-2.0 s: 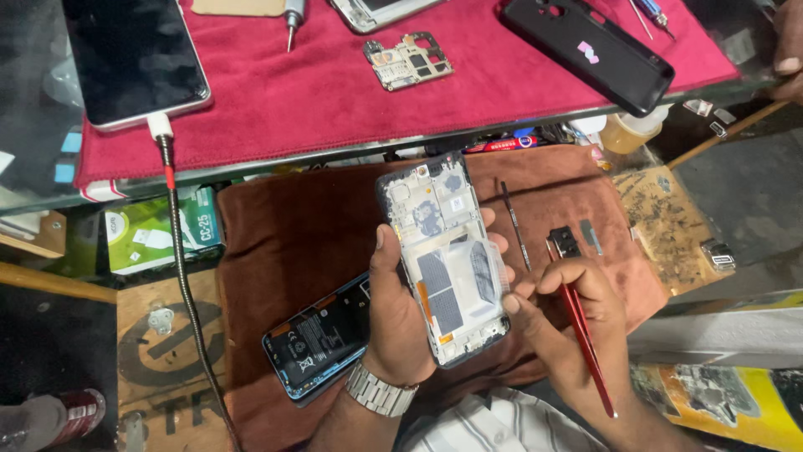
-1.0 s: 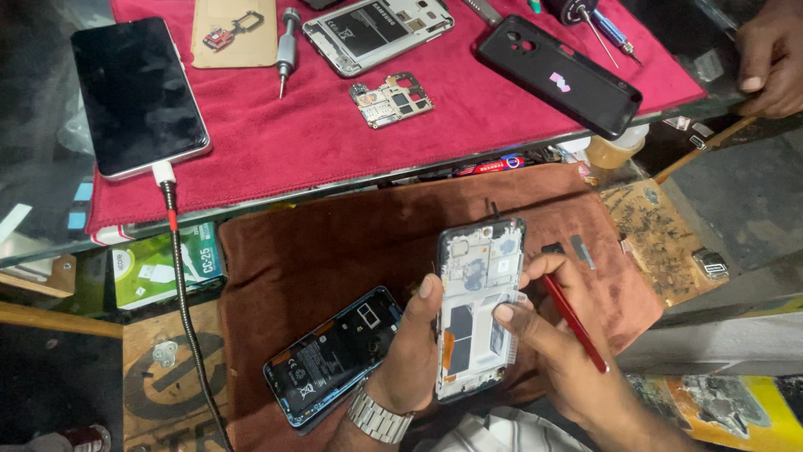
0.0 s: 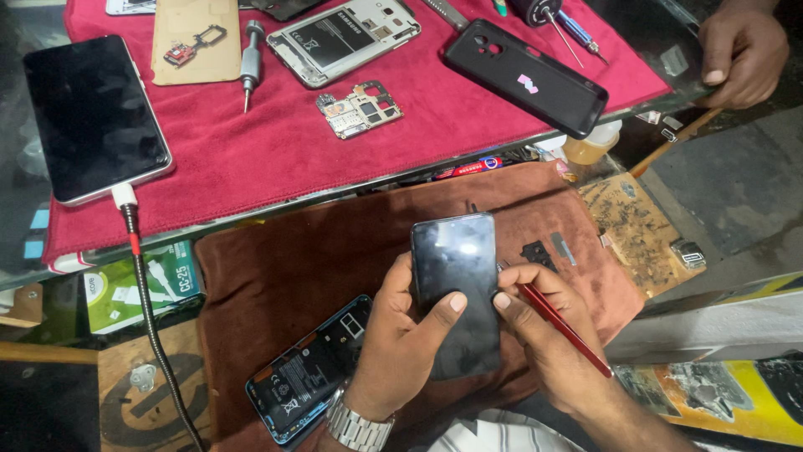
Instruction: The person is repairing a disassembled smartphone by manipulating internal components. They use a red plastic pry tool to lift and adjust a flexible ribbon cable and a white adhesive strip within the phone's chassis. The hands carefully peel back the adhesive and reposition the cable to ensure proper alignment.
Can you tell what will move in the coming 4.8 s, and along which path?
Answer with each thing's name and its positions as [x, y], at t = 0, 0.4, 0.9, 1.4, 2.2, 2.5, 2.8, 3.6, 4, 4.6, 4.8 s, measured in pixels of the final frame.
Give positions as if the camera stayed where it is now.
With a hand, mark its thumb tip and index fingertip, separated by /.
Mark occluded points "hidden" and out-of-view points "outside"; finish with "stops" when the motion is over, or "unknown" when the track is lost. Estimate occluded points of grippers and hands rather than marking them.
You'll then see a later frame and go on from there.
smartphone display chassis: [457, 295] [396, 313] [329, 306] [296, 304] [366, 306] [406, 325] [425, 350] [430, 346] [424, 319] [438, 323] [451, 323]
red tweezers: [563, 326] [561, 346] [540, 284] [512, 302] [508, 280] stops
tiny metal phone component: hidden hidden hidden hidden hidden hidden [456, 299] [460, 323] [482, 292] [502, 324] [507, 332]
left hand: [461, 300]/[454, 256] [355, 277]/[415, 239] [220, 281]/[328, 226] [163, 302]/[289, 230] [271, 272]/[387, 238] [420, 292]/[409, 258] [451, 319]/[445, 291] [453, 326]/[451, 327] [412, 305]/[391, 220] [422, 307]/[424, 261] [438, 297]/[441, 286]
right hand: [503, 301]/[501, 287] [532, 315]/[518, 290] [564, 300]/[542, 257] [529, 294]/[535, 249] [453, 312]/[444, 298] [472, 297]/[470, 290] [471, 314]/[463, 294] [468, 335]/[466, 318] [489, 303]/[489, 288] [509, 319]/[508, 309] [510, 336]/[512, 322]

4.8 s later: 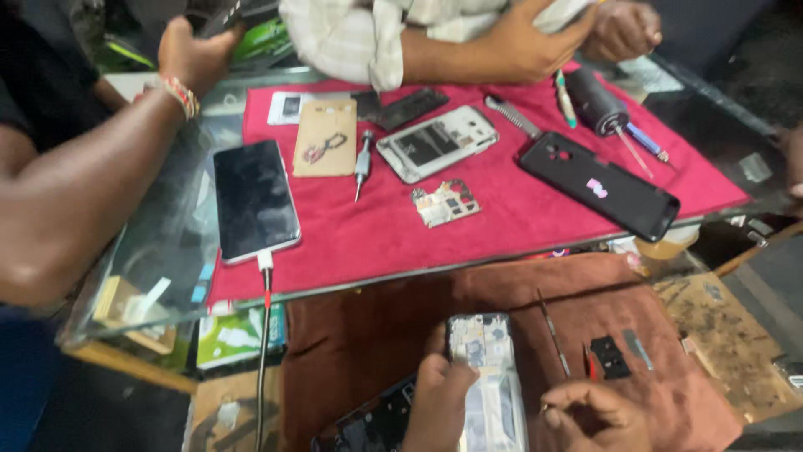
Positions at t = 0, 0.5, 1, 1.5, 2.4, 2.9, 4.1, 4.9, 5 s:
smartphone display chassis: [487, 392] [474, 373] [519, 394] [519, 434] [511, 440] [498, 441] outside [476, 394] [474, 390]
tiny metal phone component: [546, 407] hidden hidden hidden hidden hidden hidden hidden [567, 365]
left hand: [475, 362]/[478, 350] [460, 343]/[477, 350] [508, 361]/[487, 303] [495, 396]/[487, 342] [496, 403]/[494, 346] [496, 414]/[498, 358] [251, 212]/[266, 195] [421, 351]/[496, 349] [416, 348]/[494, 345]
right hand: [549, 412]/[552, 397] [553, 358]/[549, 351] [613, 420]/[604, 401] outside/[608, 439] outside outside outside [571, 376]/[562, 367] [576, 377]/[568, 366]

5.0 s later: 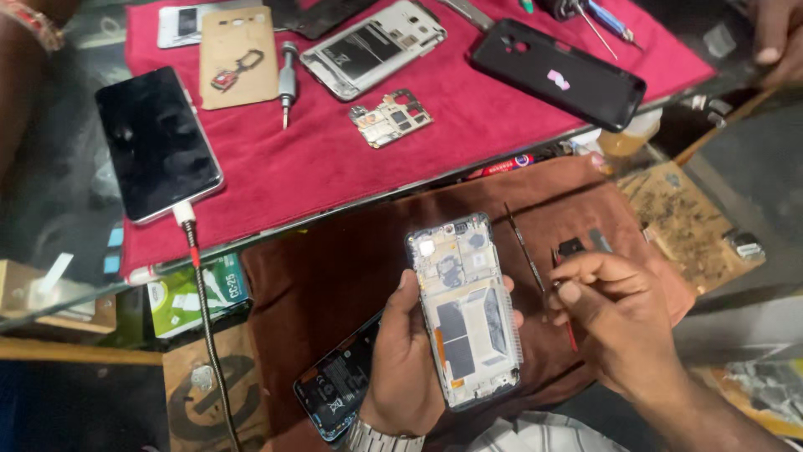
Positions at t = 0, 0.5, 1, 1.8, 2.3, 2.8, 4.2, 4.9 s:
smartphone display chassis: [463, 311] [426, 293] [435, 287] [436, 289] [417, 281] [407, 284] [390, 278] [398, 275]
tiny metal phone component: [556, 285] [506, 347] [482, 344] [480, 344] [475, 329] hidden hidden hidden
left hand: [402, 275]/[483, 267] [367, 270]/[443, 239] [384, 263]/[451, 242] [385, 262]/[451, 246] [365, 262]/[427, 235] [358, 265]/[412, 242] [321, 269]/[377, 234] [343, 265]/[396, 231]
right hand: [565, 295]/[557, 286] [516, 356]/[515, 340] [498, 362]/[489, 343] [491, 356]/[484, 338] [489, 352]/[483, 328] [469, 366]/[464, 325] [472, 209]/[466, 157] [489, 233]/[485, 190]

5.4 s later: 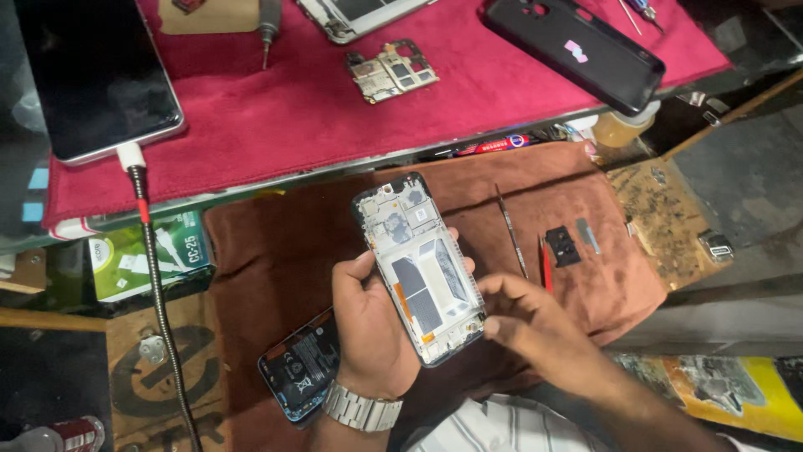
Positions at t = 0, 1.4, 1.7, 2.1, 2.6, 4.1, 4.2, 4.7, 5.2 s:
smartphone display chassis: [420, 269] [361, 253] [353, 250] [378, 257] [406, 260] [427, 264] [429, 265] [423, 264] [401, 259]
small circuit board with white antenna cable: hidden [443, 340] [508, 325] [547, 289] [485, 297] [501, 307] [501, 302] [489, 299] [479, 294]
left hand: [367, 254]/[437, 222] [275, 245]/[373, 189] [267, 245]/[363, 186] [291, 256]/[387, 190] [329, 254]/[420, 202] [362, 249]/[447, 218] [363, 246]/[449, 219] [358, 244]/[442, 216] [331, 246]/[419, 203]
right hand: [489, 324]/[473, 300] [463, 352]/[455, 344] [545, 327]/[530, 320] [551, 330]/[546, 302] [485, 348]/[495, 337] [487, 353]/[483, 332] [487, 352]/[484, 333] [515, 352]/[477, 331] [486, 366]/[492, 311]

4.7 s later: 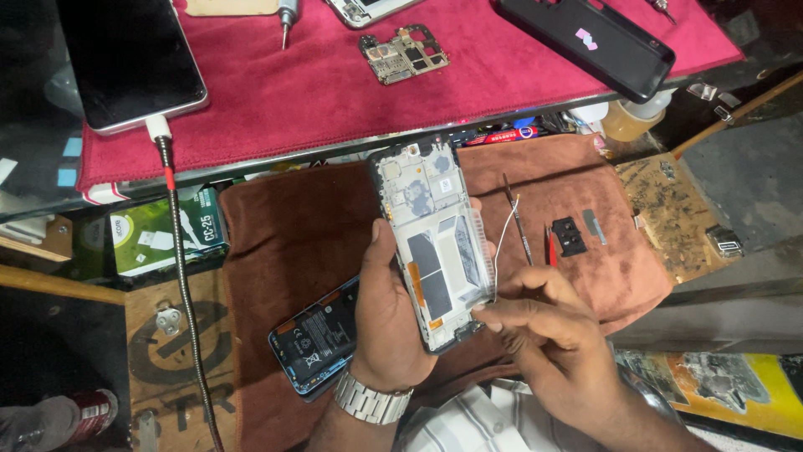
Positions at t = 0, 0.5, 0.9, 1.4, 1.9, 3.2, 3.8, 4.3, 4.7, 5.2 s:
smartphone display chassis: [432, 244] [410, 238] [431, 243] [444, 246] [438, 244] [434, 243] [454, 250] [457, 245] [495, 215] [489, 214]
small circuit board with white antenna cable: [496, 284] [485, 272] [499, 286] [504, 288] [503, 285] [500, 283] [509, 295] [521, 284] [547, 265] [539, 271]
left hand: [370, 222]/[451, 199] [345, 224]/[429, 186] [365, 232]/[458, 204] [380, 232]/[471, 209] [370, 231]/[464, 206] [369, 229]/[458, 203] [400, 236]/[482, 227] [421, 239]/[464, 214] [506, 320]/[502, 260] [496, 315]/[486, 260]
right hand: [521, 336]/[483, 313] [492, 347]/[498, 292] [486, 324]/[467, 310] [487, 318]/[466, 311] [492, 320]/[470, 314] [488, 320]/[465, 310] [486, 327]/[471, 324] [499, 323]/[482, 315] [520, 305]/[502, 289] [512, 309]/[493, 294]

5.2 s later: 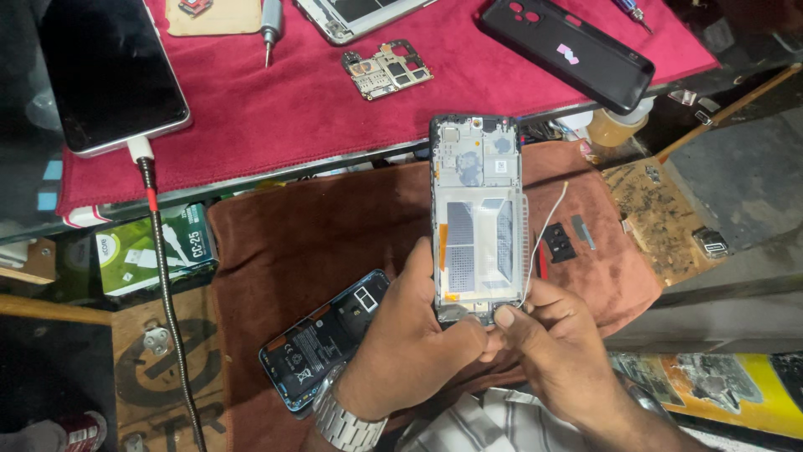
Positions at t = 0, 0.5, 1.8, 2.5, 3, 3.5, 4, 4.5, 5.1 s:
smartphone display chassis: [478, 221] [498, 222] [516, 226] [460, 217] [459, 211] [475, 219] [478, 223] [465, 218] [473, 216]
small circuit board with white antenna cable: [528, 276] [542, 282] [549, 287] [520, 284] [519, 275] [530, 291] [529, 292] [519, 274] [518, 276]
left hand: [486, 322]/[475, 267] [489, 336]/[486, 262] [494, 338]/[482, 262] [497, 309]/[458, 243] [495, 309]/[448, 234] [498, 312]/[457, 233] [501, 315]/[463, 236] [499, 307]/[454, 231] [495, 302]/[448, 227]
right hand: [504, 315]/[485, 300] [505, 324]/[492, 298] [500, 323]/[486, 293] [501, 331]/[483, 297] [532, 314]/[514, 281] [558, 277]/[568, 272] [547, 278]/[547, 260] [536, 295]/[527, 262] [517, 296]/[500, 277]

